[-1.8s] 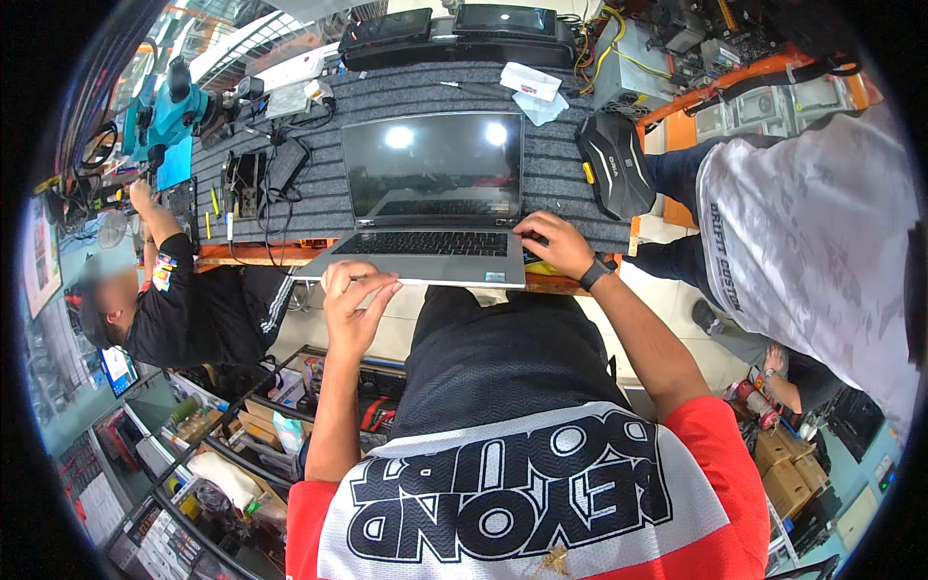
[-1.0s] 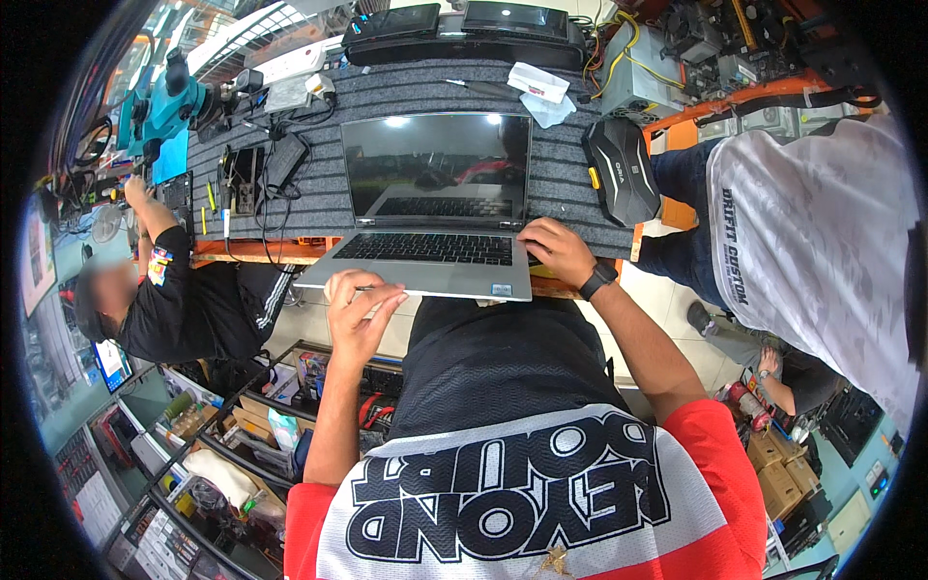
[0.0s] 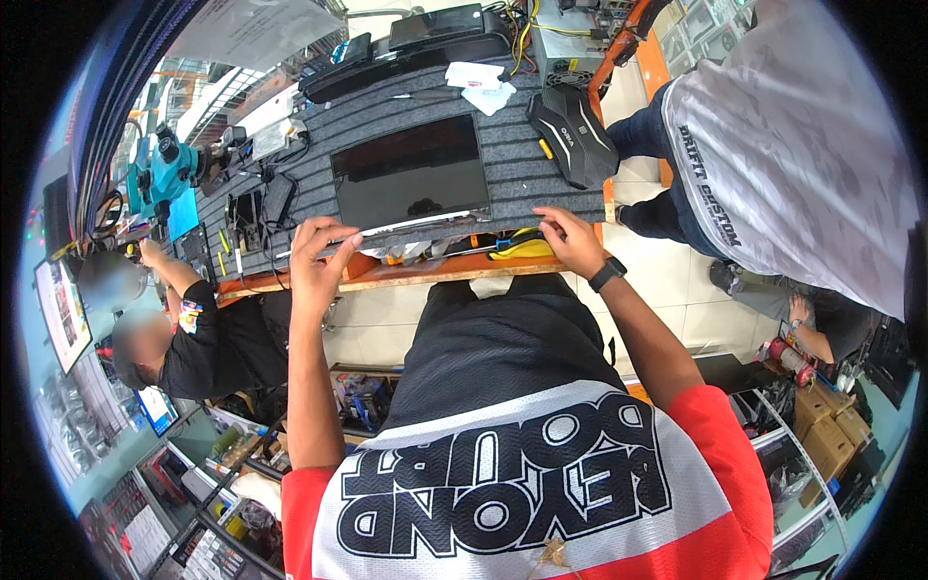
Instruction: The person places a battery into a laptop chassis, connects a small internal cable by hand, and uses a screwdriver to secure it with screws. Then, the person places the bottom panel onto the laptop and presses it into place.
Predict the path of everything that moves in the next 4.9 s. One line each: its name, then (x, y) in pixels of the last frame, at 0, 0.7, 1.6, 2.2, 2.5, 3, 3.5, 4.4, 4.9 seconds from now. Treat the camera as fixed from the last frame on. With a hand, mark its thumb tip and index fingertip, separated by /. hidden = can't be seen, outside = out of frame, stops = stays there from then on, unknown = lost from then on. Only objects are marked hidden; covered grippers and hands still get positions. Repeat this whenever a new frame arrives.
silver laptop: (413, 181) (395, 194) stops
left hand: (358, 240)/(351, 231) (291, 250)/(304, 252) (333, 201)/(330, 210) stops
right hand: (544, 227)/(536, 210) (558, 217)/(565, 221) (534, 179)/(545, 178) stops

